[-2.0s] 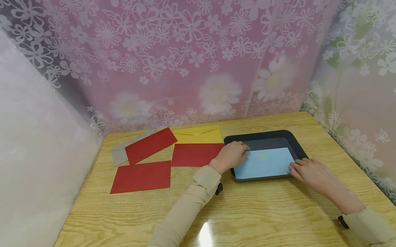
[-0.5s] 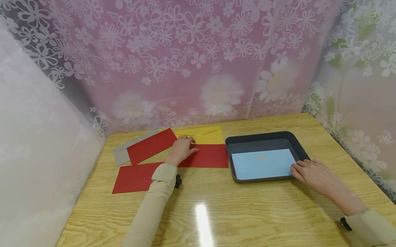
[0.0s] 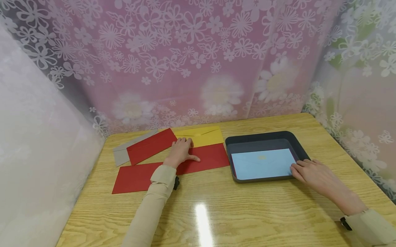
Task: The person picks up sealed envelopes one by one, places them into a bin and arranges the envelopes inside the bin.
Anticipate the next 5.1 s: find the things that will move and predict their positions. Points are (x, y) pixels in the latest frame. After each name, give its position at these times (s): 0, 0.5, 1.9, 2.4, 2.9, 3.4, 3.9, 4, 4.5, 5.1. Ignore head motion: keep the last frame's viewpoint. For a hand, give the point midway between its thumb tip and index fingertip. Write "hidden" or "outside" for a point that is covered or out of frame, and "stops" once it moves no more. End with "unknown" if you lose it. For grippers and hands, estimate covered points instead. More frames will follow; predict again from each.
red envelope: (202, 158) (200, 161) (200, 136) (231, 133) (266, 141) (267, 159) (266, 163) stops
left hand: (200, 154) (199, 155) (203, 125) (231, 122) (259, 129) (264, 145) (261, 149) (260, 150) (252, 137) (212, 137)

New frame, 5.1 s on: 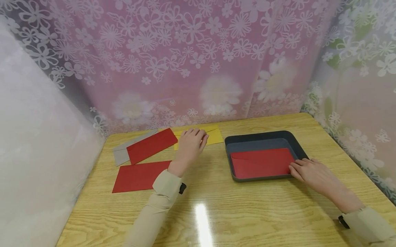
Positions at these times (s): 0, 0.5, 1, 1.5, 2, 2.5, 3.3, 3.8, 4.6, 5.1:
red envelope: (143, 177) (143, 177) (143, 177) (144, 176) (147, 180) (151, 181) (159, 163) (170, 154) (214, 141) (250, 138)
left hand: (211, 136) (176, 143) (148, 160) (144, 169) (147, 175) (151, 175) (159, 153) (171, 145) (213, 130) (246, 125)

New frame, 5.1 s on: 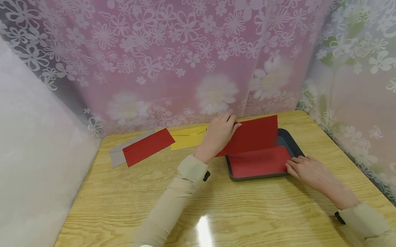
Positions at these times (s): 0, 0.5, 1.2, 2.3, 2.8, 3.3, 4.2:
red envelope: (246, 137) (262, 147) (261, 160) stops
yellow envelope: (191, 137) (191, 137) (191, 137) (191, 137) (191, 137) (193, 137) (192, 152)
red envelope: (148, 147) (148, 147) (148, 147) (148, 147) (148, 147) (147, 147) (143, 156)
left hand: (242, 124) (258, 135) (256, 147) (222, 131) (196, 138) (189, 147) (188, 163)

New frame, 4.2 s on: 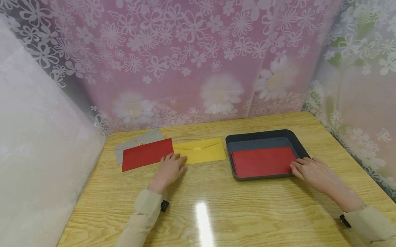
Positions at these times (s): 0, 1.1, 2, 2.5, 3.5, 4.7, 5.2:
yellow envelope: (199, 151) (199, 160) (199, 163) (196, 159) (212, 138) (265, 158) (264, 161)
left hand: (192, 162) (194, 154) (195, 159) (191, 149) (205, 126) (256, 143) (255, 146)

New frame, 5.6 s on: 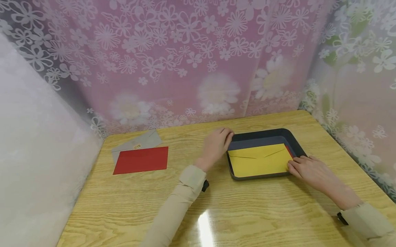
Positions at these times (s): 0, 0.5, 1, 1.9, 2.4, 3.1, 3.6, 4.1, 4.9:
red envelope: (142, 160) (142, 160) (142, 160) (143, 160) (155, 161) (174, 160) (179, 161) (181, 160) (184, 166)
left hand: (237, 134) (208, 135) (181, 142) (165, 161) (179, 163) (198, 161) (199, 156) (182, 154) (183, 160)

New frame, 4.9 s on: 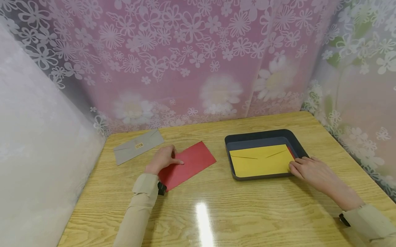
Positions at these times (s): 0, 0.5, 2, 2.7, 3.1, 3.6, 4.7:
red envelope: (186, 165) (186, 156) (237, 131) (262, 154) (262, 158) stops
left hand: (184, 159) (187, 145) (231, 120) (259, 140) (258, 144) (253, 145) (178, 142)

